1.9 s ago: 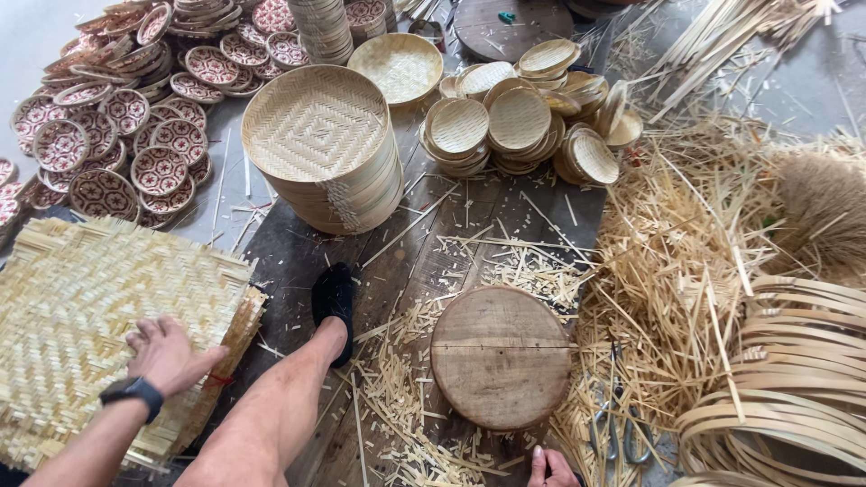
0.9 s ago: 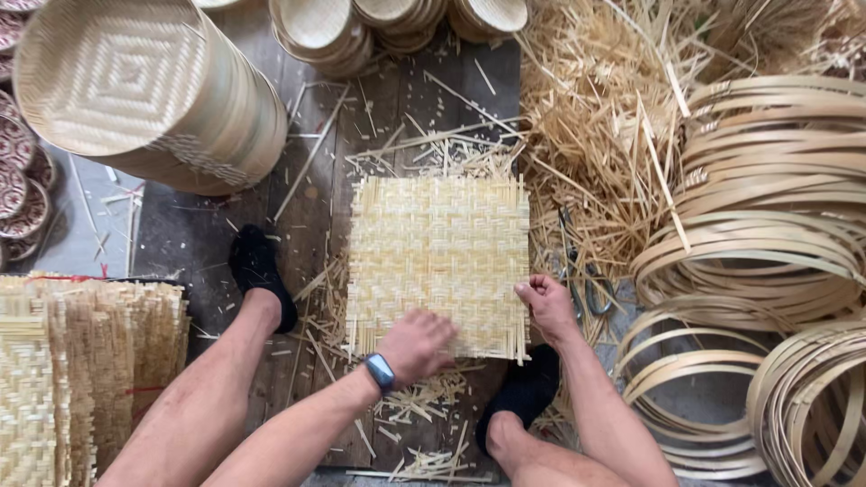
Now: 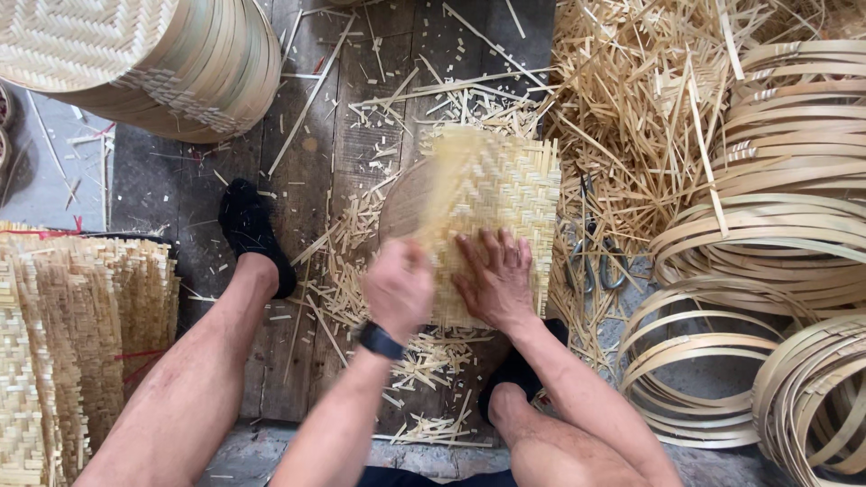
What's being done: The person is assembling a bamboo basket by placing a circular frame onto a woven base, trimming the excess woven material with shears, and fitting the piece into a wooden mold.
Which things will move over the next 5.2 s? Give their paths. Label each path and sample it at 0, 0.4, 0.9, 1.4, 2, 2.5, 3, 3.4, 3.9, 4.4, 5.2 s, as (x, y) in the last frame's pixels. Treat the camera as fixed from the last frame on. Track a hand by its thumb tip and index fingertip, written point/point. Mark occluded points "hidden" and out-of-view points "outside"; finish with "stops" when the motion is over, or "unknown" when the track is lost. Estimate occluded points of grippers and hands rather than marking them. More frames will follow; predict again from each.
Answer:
woven bamboo mat: (480, 216) (476, 222) (449, 226) (431, 209) (430, 202) (427, 200) (466, 211) stops
bamboo hoop: hidden hidden hidden outside outside outside outside (633, 180) (562, 192) (517, 200) (461, 212)
left hand: (417, 248)/(416, 255) (409, 239)/(399, 245) (385, 226)/(370, 224) (375, 211)/(354, 208) (377, 207)/(349, 201) (375, 206)/(344, 200) (425, 193)/(374, 143) (462, 122)/(490, 153) (415, 161)/(428, 189) (383, 156)/(393, 185) (384, 213)/(371, 202)
right hand: (457, 276)/(465, 237) (461, 283)/(468, 241) (481, 275)/(496, 236) outside outside outside outside (859, 133)/(789, 167) (730, 170)/(691, 207) (672, 181)/(642, 212) (542, 220)/(548, 211)

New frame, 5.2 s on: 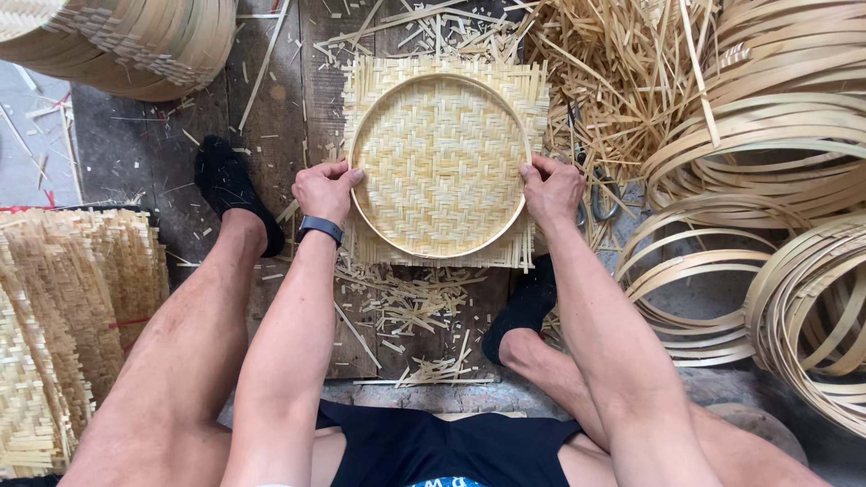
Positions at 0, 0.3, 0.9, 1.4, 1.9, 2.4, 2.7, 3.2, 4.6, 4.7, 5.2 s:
woven bamboo mat: (442, 162) (442, 162) (442, 162) (442, 162) (447, 162) (438, 171) (438, 173) (435, 181) (434, 192) (429, 194) (438, 162)
bamboo hoop: (440, 165) (440, 165) (438, 162) (435, 168) (446, 170) (438, 172) (438, 174) (435, 182) (433, 192) (429, 195) (438, 162)
left hand: (358, 172)/(343, 162) (355, 171)/(342, 162) (359, 171)/(348, 166) (355, 179)/(343, 169) (439, 88)/(441, 86) (436, 86)/(425, 96) (438, 82)/(424, 99) (410, 87)/(397, 99) (343, 148)/(348, 164) (344, 153)/(354, 168) (332, 130)/(365, 137)
right hand: (525, 167)/(531, 157) (525, 163)/(531, 158) (525, 162)/(531, 156) (512, 167)/(531, 150) (399, 255)/(410, 201) (454, 84)/(451, 94) (493, 82)/(493, 102) (496, 106)/(488, 129) (531, 170)/(516, 179) (522, 175)/(509, 183) (541, 151)/(516, 152)

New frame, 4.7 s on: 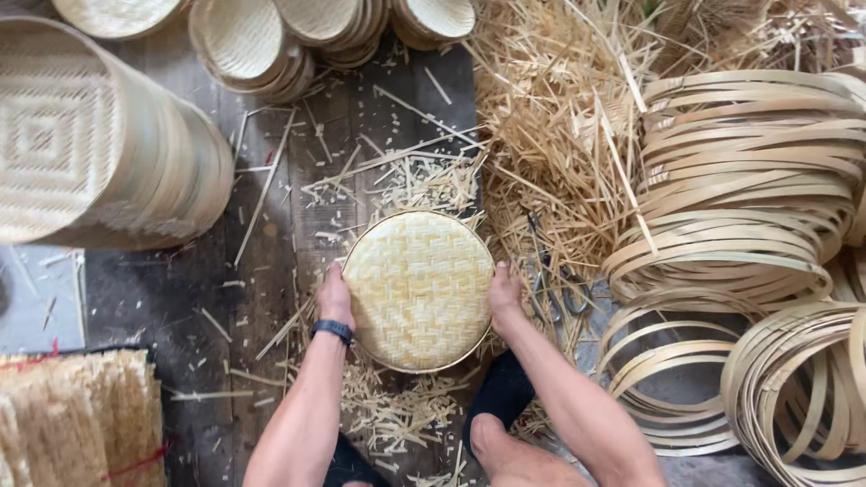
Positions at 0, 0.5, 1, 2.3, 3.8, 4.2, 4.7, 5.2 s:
woven bamboo mat: (418, 291) (418, 273) (404, 300) (390, 304) (387, 306) (383, 306) (386, 306) (391, 306)
bamboo hoop: (418, 291) (418, 273) (404, 300) (390, 304) (387, 306) (383, 306) (386, 306) (391, 306)
round wooden mold: hidden (419, 271) (404, 300) (392, 304) (387, 306) (384, 306) (387, 305) (392, 306)
metal shears: (551, 273) (551, 273) (533, 280) (487, 308) (477, 285) (477, 281) (474, 291) (468, 286)
left hand: (336, 263)/(347, 272) (320, 259)/(351, 257) (439, 265)/(369, 265) (440, 316)/(409, 263) (444, 314)/(398, 281) (436, 334)/(401, 287) (436, 344)/(405, 291) (430, 356)/(411, 299)
right hand: (502, 263)/(493, 269) (511, 251)/(491, 250) (536, 308)/(553, 289) (495, 319)/(512, 322) (493, 294)/(508, 293) (489, 285)/(506, 289) (484, 308)/(508, 289) (487, 296)/(499, 284)

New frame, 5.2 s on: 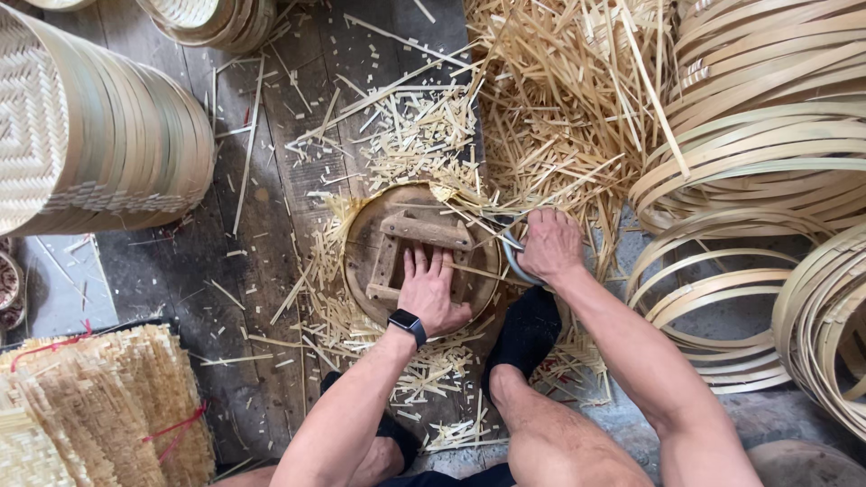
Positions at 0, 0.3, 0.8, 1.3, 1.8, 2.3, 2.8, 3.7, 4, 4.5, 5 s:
metal shears: (503, 230) (513, 226) (499, 217) (498, 221) (495, 224) (506, 230) (506, 228) (518, 233) (484, 217) (492, 224) (488, 216)
left hand: (465, 307)/(442, 248) (460, 314)/(441, 253) (443, 326)/(442, 259) (461, 253)/(396, 224) (460, 269)/(405, 222) (459, 268)/(404, 221) (455, 282)/(417, 224) (450, 279)/(407, 233) (468, 264)/(412, 236) (464, 286)/(423, 238) (451, 309)/(434, 245)
right hand: (527, 239)/(541, 225) (523, 231)/(549, 221) (519, 219)/(535, 200) (512, 243)/(539, 218) (522, 242)/(531, 219) (542, 239)/(540, 239) (537, 227)/(537, 233) (541, 245)/(555, 248) (516, 244)/(527, 228) (515, 222)/(521, 219) (517, 212)/(524, 209)

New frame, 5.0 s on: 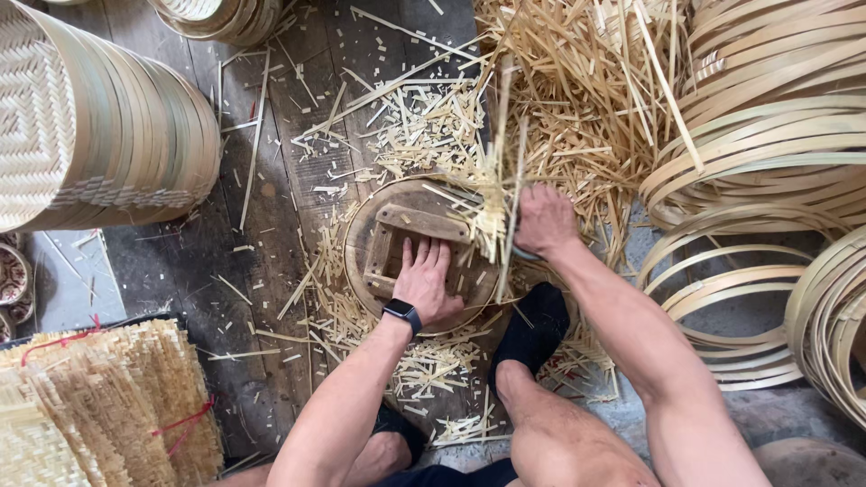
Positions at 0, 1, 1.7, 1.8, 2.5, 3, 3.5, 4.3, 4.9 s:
woven bamboo mat: (422, 257) (419, 262) (424, 266) (424, 266) (425, 268) (426, 262) (426, 262) (441, 236) (418, 204)
bamboo hoop: (422, 257) (419, 262) (424, 266) (424, 266) (425, 268) (426, 262) (426, 262) (441, 236) (421, 204)
round wooden mold: (422, 257) (419, 259) (427, 266) (427, 266) (429, 269) (426, 261) (425, 261) (441, 233) (443, 212)
metal shears: (495, 212) (489, 208) (587, 179) stops
left hand: (457, 306)/(440, 242) (420, 324)/(447, 262) (432, 226)/(429, 236) (442, 194)/(435, 194) (476, 209)/(462, 201) (369, 215)/(362, 214) (357, 277)/(358, 284) (426, 306)/(421, 309) (404, 269)/(381, 256)
right hand: (525, 208)/(532, 205) (518, 217)/(525, 197) (575, 229)/(611, 216) (550, 263)/(568, 259) (497, 272)/(503, 275) (494, 277)/(500, 280) (494, 277)/(499, 280) (515, 259)/(518, 259) (448, 236)/(448, 208)

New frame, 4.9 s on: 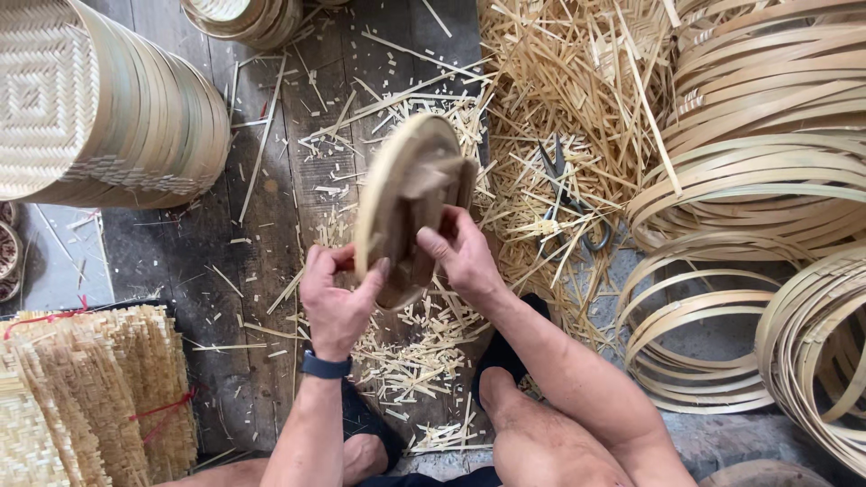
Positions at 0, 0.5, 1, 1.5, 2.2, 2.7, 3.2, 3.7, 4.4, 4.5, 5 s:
woven bamboo mat: (399, 206) (389, 192) (387, 232) (415, 234) outside outside (4, 92) stops
bamboo hoop: (402, 206) (389, 192) (387, 229) (415, 234) outside outside (5, 94) stops
round wooden mold: (422, 214) (501, 279) (474, 256) (404, 242) stops
woven bamboo mat: (27, 426) (27, 426) (27, 426) (27, 426) (27, 426) (27, 426) (27, 426) (9, 460) (11, 421) outside outside
left hand: (382, 266)/(361, 254) (329, 214)/(334, 194) (295, 186)/(305, 196) (499, 285)/(488, 250) (50, 170)/(68, 146) (48, 165)/(58, 142) (72, 209)/outside (120, 433)/(37, 452) (80, 404)/(81, 401) (51, 420)/(54, 413) outside
right hand: (426, 235)/(427, 212) (572, 254)/(531, 242) (516, 270)/(481, 280) (508, 294)/(510, 300) (516, 285)/(519, 288) (511, 277)/(514, 281) (512, 274)/(515, 276) (515, 268)/(519, 269) (480, 255)/(483, 275) (481, 255)/(483, 274) (504, 259)/(498, 265)

